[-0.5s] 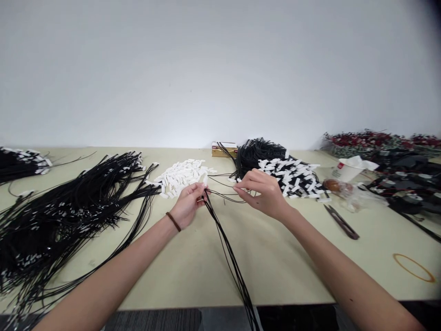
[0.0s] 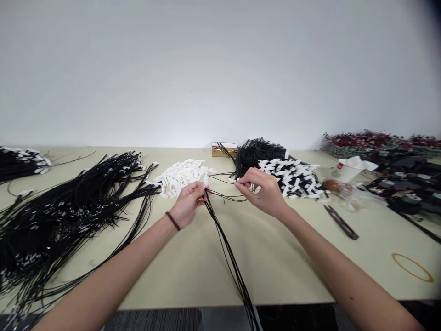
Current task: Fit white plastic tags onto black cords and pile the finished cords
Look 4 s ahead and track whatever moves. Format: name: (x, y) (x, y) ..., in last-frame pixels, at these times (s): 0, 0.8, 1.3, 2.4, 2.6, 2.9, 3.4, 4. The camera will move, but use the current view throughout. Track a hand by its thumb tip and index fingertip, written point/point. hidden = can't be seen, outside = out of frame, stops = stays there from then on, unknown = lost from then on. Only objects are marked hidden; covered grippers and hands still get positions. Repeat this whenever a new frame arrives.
bundle of black cords: (217, 223) (219, 233) (219, 228) (224, 233) (224, 233) (222, 230) stops
white plastic tag: (206, 180) (220, 192) (214, 189) (218, 192) (219, 191) (214, 188) (211, 186) (211, 184)
left hand: (209, 186)/(207, 190) (221, 196)/(219, 204) (217, 192)/(214, 200) (220, 196)/(216, 203) (220, 196)/(217, 203) (218, 192)/(216, 198) (215, 191)/(213, 197) (214, 189)/(210, 194)
right hand: (239, 184)/(239, 189) (230, 195)/(230, 200) (224, 199)/(219, 194) (222, 206)/(218, 206) (222, 206)/(217, 206) (230, 187)/(223, 189) (272, 157)/(268, 153) (235, 186)/(237, 194)

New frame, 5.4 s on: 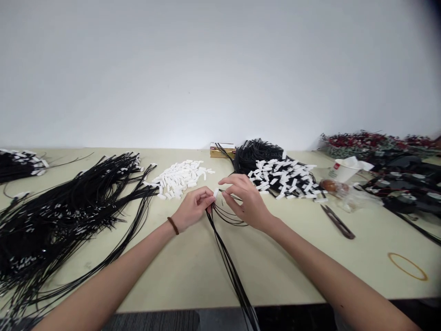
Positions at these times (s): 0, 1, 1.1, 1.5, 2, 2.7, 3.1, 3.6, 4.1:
white plastic tag: (216, 193) (208, 185) (208, 184) (208, 184) (206, 184) (210, 186) stops
left hand: (218, 197)/(215, 202) (212, 191)/(209, 195) (212, 191)/(209, 195) (212, 191)/(209, 195) (211, 190)/(208, 195) (212, 190)/(210, 196) (213, 192)/(210, 197) (217, 195)/(213, 202) (216, 196)/(213, 202)
right hand: (226, 194)/(226, 200) (218, 205)/(211, 205) (217, 207)/(211, 209) (220, 202)/(213, 203) (286, 152)/(280, 151) (231, 190)/(228, 191) (231, 189)/(227, 190) (230, 190)/(231, 194) (229, 190)/(231, 195)

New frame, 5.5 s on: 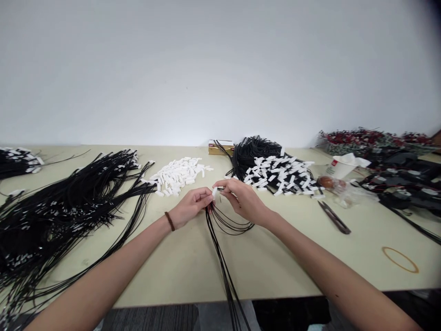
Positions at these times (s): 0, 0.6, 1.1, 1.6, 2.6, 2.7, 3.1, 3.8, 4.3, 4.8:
white plastic tag: (214, 192) (209, 188) (208, 185) (205, 184) (207, 184) (207, 184) (209, 186) (214, 191) (214, 191) (207, 185)
left hand: (216, 197)/(211, 204) (212, 192)/(210, 197) (211, 190)/(209, 195) (208, 189)/(207, 194) (211, 189)/(209, 194) (211, 189)/(209, 194) (212, 191)/(209, 197) (216, 199)/(212, 206) (217, 198)/(214, 204) (211, 190)/(209, 195)
right hand: (225, 193)/(222, 197) (217, 202)/(209, 197) (225, 187)/(220, 188) unknown

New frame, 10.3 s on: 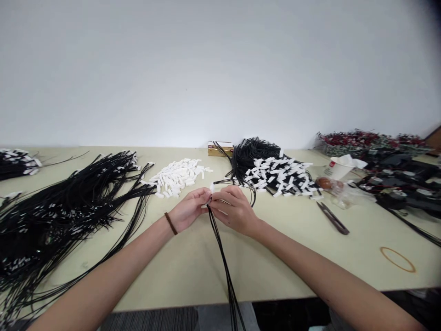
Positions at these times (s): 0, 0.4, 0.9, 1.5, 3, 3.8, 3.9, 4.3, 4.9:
right hand: (213, 207)/(210, 208) (223, 191)/(216, 195) unknown

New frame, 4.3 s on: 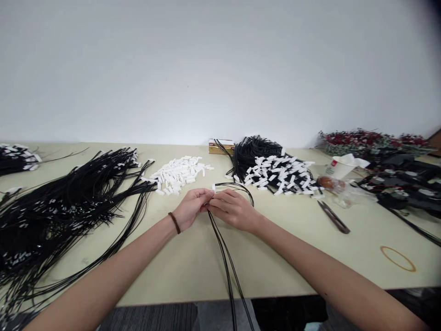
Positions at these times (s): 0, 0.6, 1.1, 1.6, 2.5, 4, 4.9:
white plastic tag: (214, 188) (209, 183) (206, 182) (209, 183) (210, 184) (206, 180) (206, 179)
left hand: (218, 193)/(217, 199) (214, 189)/(212, 194) (211, 187)/(210, 192) (212, 187)/(210, 191) (213, 188)/(211, 193) (212, 186)/(210, 190) (211, 185)/(211, 188)
right hand: (213, 208)/(212, 212) (218, 196)/(213, 197) (267, 156)/(262, 153) (226, 189)/(228, 197) (225, 189)/(230, 200) (215, 205)/(208, 207) (228, 185)/(223, 186)

